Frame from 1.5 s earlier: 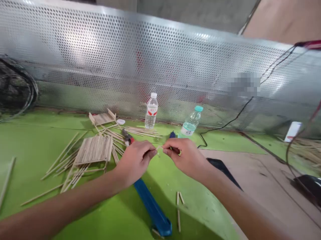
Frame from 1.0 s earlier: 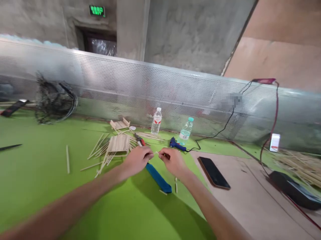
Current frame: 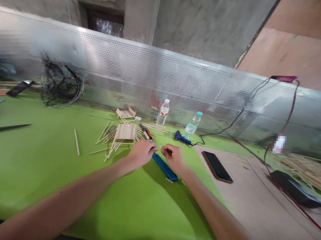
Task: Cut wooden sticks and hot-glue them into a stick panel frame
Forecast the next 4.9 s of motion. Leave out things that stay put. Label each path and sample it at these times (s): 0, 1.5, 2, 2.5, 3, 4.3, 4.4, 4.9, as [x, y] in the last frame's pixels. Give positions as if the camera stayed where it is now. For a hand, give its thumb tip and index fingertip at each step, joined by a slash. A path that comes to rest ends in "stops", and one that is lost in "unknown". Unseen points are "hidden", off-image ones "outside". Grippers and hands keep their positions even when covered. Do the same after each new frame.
right hand: [162, 150]/[162, 154] [164, 149]/[163, 153] [163, 150]/[162, 143] [165, 149]/[163, 142] [168, 150]/[164, 142] [163, 150]/[167, 158] [163, 150]/[167, 158] [163, 150]/[164, 156]

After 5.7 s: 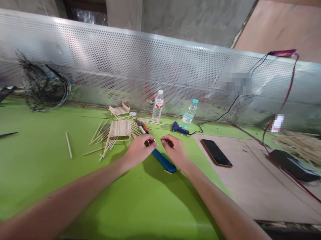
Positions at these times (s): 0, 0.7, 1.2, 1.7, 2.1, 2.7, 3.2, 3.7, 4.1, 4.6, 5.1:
L-shaped glued stick piece: [155, 141] [158, 149] [159, 143] [162, 139] [172, 141] stops
right hand: [162, 141]/[160, 142] [161, 141]/[159, 143] [163, 138]/[161, 140] [166, 138]/[166, 138] [175, 139]/[175, 139] [175, 140]/[174, 139] [177, 142]/[175, 140] [168, 145]/[173, 142] [182, 146]/[178, 144] [182, 156]/[177, 157] [178, 153]/[177, 155]

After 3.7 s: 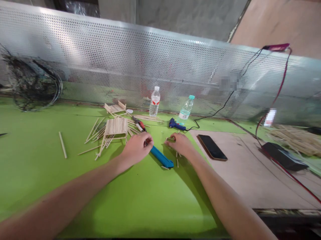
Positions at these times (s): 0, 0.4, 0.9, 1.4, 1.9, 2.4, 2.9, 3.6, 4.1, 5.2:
short wooden stick: [177, 155] [177, 155] [176, 154] [174, 151] [172, 150] [170, 141] stops
left hand: [152, 142]/[153, 145] [152, 143]/[152, 145] [152, 143]/[153, 145] [152, 144]/[153, 145] [152, 144]/[153, 146] [153, 145]/[153, 147] [153, 145]/[153, 147] [157, 146]/[158, 140] [168, 142]/[164, 141] [166, 141]/[165, 143]
right hand: [165, 142]/[171, 139] [179, 142]/[175, 140] [179, 152]/[174, 153] [176, 149]/[174, 151] [174, 149]/[172, 150] [171, 140]/[169, 141] [179, 148]/[180, 148] [176, 142]/[174, 142] [176, 142]/[174, 142] [181, 136]/[178, 132]

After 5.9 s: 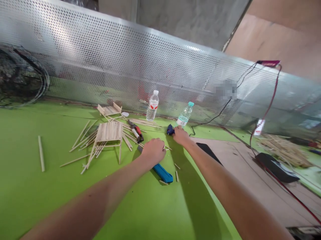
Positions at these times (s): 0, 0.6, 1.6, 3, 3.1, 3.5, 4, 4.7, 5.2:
blue hot glue gun: [172, 131] [189, 139] [185, 145] stops
right hand: [174, 134]/[174, 130] [194, 142]/[189, 144] [185, 149]/[188, 153] [184, 151]/[187, 152] [184, 151]/[186, 152] [185, 150]/[187, 151] [185, 150]/[185, 148] stops

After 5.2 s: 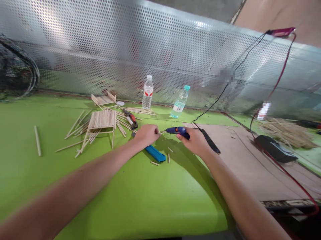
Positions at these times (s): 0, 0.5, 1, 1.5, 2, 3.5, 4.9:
blue hot glue gun: [178, 131] [179, 129] [176, 131] [173, 133] [173, 133] [172, 133] [190, 123]
right hand: [178, 134]/[179, 133] [179, 133]/[181, 133] [176, 135]/[178, 136] [173, 136]/[176, 137] [172, 137]/[176, 136] [172, 137]/[175, 135] [188, 126]/[192, 128]

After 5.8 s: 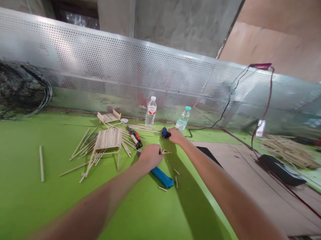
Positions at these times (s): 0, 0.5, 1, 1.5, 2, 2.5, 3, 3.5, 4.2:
right hand: [171, 138]/[169, 134] [175, 151]/[174, 152] [175, 150]/[176, 151] [172, 154]/[171, 154] stops

